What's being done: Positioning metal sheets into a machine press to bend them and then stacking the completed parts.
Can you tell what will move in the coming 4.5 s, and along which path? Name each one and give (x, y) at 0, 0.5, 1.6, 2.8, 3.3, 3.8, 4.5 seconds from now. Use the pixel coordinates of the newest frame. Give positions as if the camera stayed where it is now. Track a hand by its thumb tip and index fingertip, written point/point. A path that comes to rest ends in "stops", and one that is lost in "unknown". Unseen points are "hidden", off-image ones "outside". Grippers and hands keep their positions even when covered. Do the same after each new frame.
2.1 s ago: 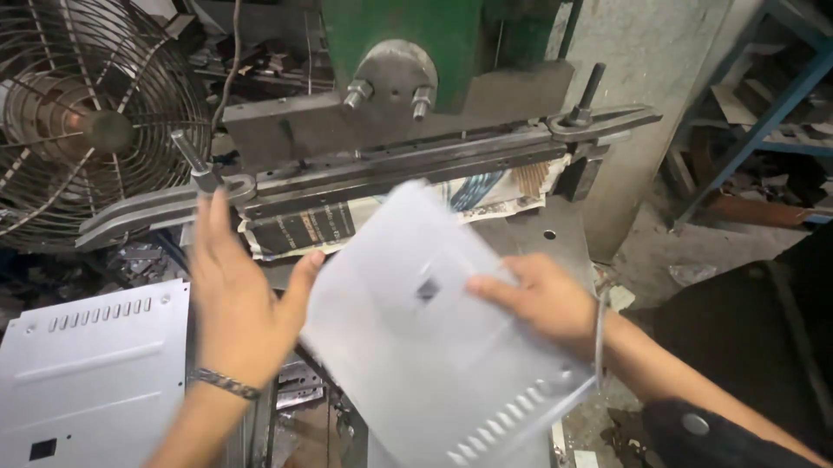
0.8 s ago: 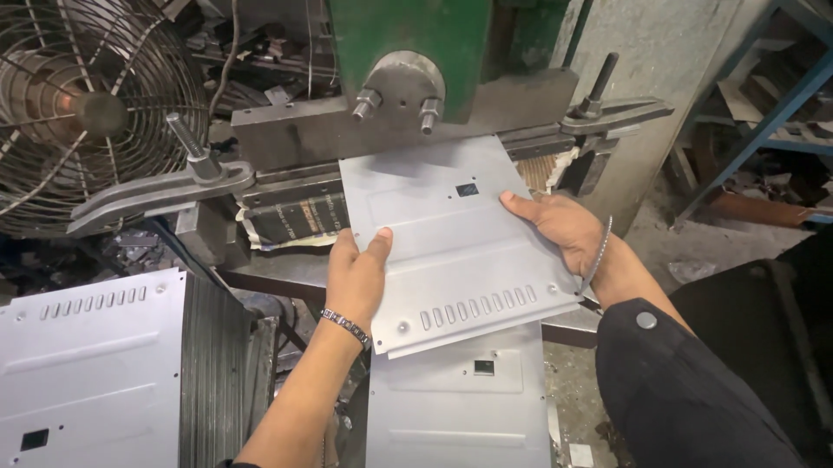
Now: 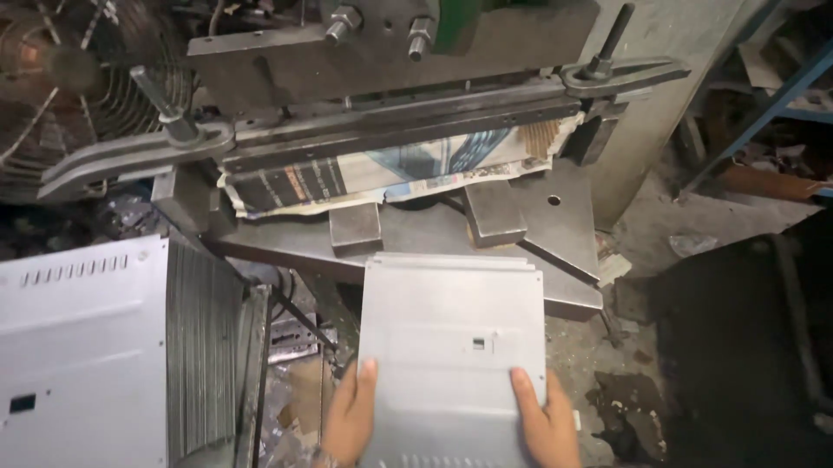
gray vented metal sheet: (452, 368) (441, 345) (437, 359) (357, 408) stops
gray vented metal sheet: (73, 358) (73, 358) (73, 358) hidden (324, 279) (417, 202) (419, 209)
left hand: (371, 373)/(371, 360) (367, 340)/(374, 353) (393, 356)/(394, 341) unknown
right hand: (515, 376)/(522, 370) (514, 355)/(505, 363) (518, 356)/(505, 358) (574, 364)/(588, 357) (452, 268)/(436, 275) (503, 194)/(500, 206) (501, 197)/(500, 210)

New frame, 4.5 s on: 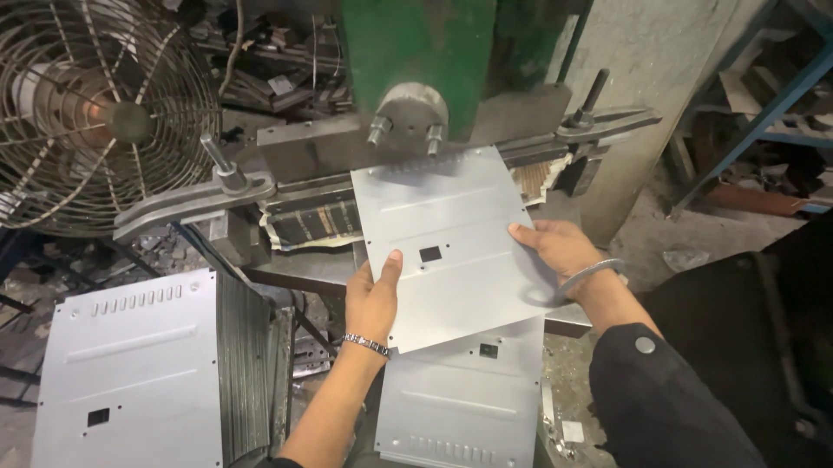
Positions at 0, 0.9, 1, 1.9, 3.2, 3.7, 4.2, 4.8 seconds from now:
gray vented metal sheet: (449, 244) (453, 289) (455, 270) (456, 241) (463, 364) (455, 372) stops
left hand: (395, 254)/(401, 254) (363, 257)/(316, 243) (375, 257)/(351, 254) (385, 224)/(391, 228) (375, 332)/(368, 325) unknown
right hand: (511, 226)/(509, 235) (509, 257)/(496, 264) (515, 240)/(500, 247) (512, 206)/(505, 219) (524, 375)/(554, 367) (561, 360)/(582, 345) (484, 340)/(477, 330) (235, 373)/(241, 360)

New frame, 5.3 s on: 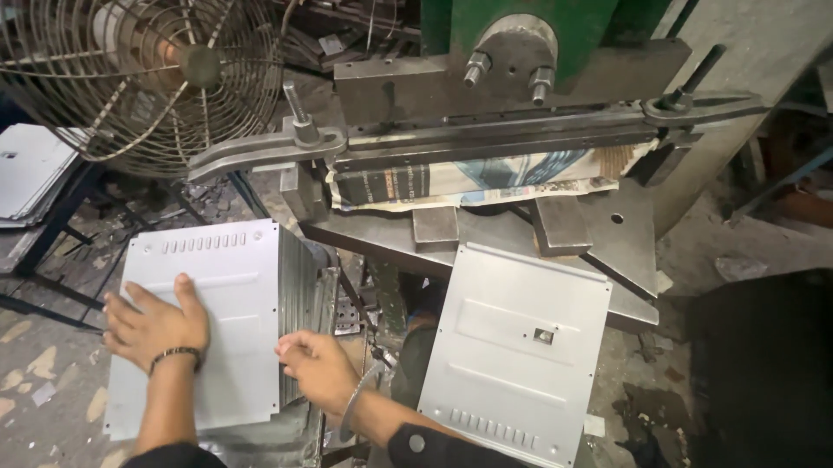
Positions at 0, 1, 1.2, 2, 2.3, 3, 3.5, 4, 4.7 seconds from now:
gray vented metal sheet: (198, 325) (199, 331) (227, 348) (536, 218) (534, 217) (547, 268) (521, 278) (532, 218) (530, 223)
left hand: (183, 277)/(125, 283) (185, 285)/(134, 289) (240, 306)/(181, 298) (464, 182)/(473, 189) (462, 180)/(472, 186) (502, 329)/(494, 303) (447, 214)/(387, 173) (465, 188)/(469, 195) (463, 191)/(469, 195)
right hand: (282, 349)/(275, 348) (295, 343)/(292, 343) (312, 333)/(327, 328) (588, 182)/(582, 189) (586, 179)/(580, 191) (541, 228)/(548, 157) (556, 227)/(555, 227) (601, 176)/(597, 181) (596, 180)/(593, 186)

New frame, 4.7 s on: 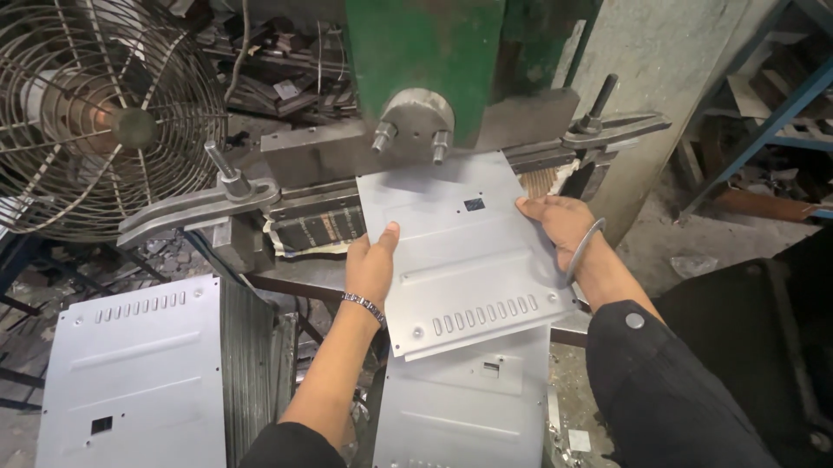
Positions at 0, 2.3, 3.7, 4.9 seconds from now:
gray vented metal sheet: (461, 251) (451, 404) stops
gray vented metal sheet: (135, 387) hidden (455, 310) (451, 369)
right hand: (521, 204)/(520, 210) (455, 324)/(429, 329) (476, 297)/(461, 221) (497, 351)/(498, 366)

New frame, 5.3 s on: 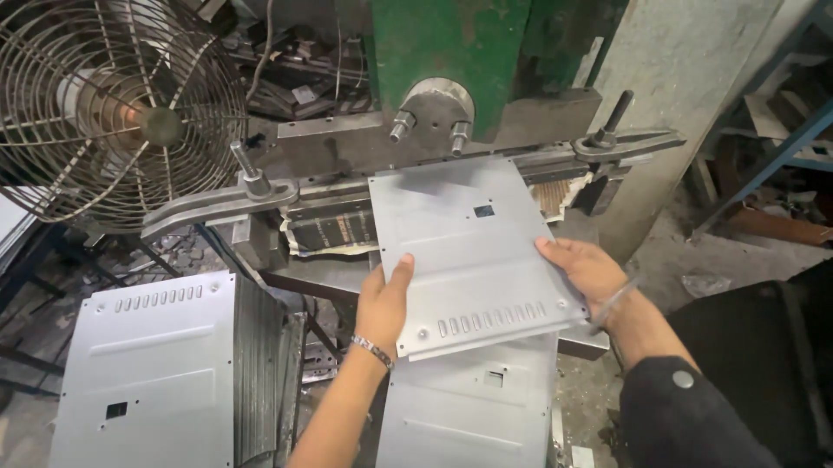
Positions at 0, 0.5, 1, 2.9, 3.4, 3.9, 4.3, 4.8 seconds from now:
gray vented metal sheet: (471, 255) (473, 256) (465, 306) (440, 374) stops
gray vented metal sheet: (148, 380) (148, 380) (148, 380) (129, 374) (136, 368) (145, 361) (211, 392) (326, 397)
left hand: (408, 261)/(418, 262) (408, 258)/(418, 260) (402, 331)/(390, 305) (73, 418)/outside unknown
right hand: (542, 244)/(527, 256) (540, 244)/(524, 256) (541, 320)/(550, 321) (473, 389)/(478, 374) (476, 395)/(480, 384) (443, 397)/(443, 384) (366, 388)/(373, 369) (417, 403)/(403, 394)

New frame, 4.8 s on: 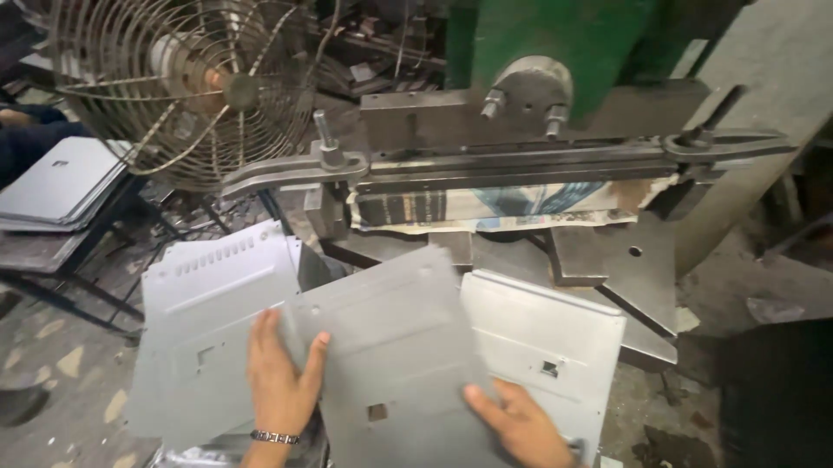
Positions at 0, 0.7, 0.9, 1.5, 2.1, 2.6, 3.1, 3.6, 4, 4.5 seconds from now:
gray vented metal sheet: (397, 371) (575, 300) (560, 301) (550, 303) (558, 302) (550, 251) (547, 252) (544, 305) (522, 318) (543, 246)
gray vented metal sheet: (215, 338) (232, 344) (225, 331) (217, 336) (214, 337) (224, 338) stops
left hand: (323, 339)/(283, 313) (263, 306)/(208, 304) (277, 303)/(226, 283) (276, 312)/(226, 287) (272, 311)/(224, 289) (469, 242)/(490, 245) (468, 246)/(487, 251) (470, 369)/(461, 344) (433, 261)/(393, 246) (461, 230)/(472, 245)
right hand: (472, 388)/(456, 377) (644, 312)/(623, 310) (631, 315)/(607, 313) (626, 322)/(606, 321) (631, 317)/(609, 314) (609, 244)/(586, 253) (603, 246)/(584, 255) (537, 300)/(517, 220) (580, 289)/(565, 293) (598, 225)/(581, 238)

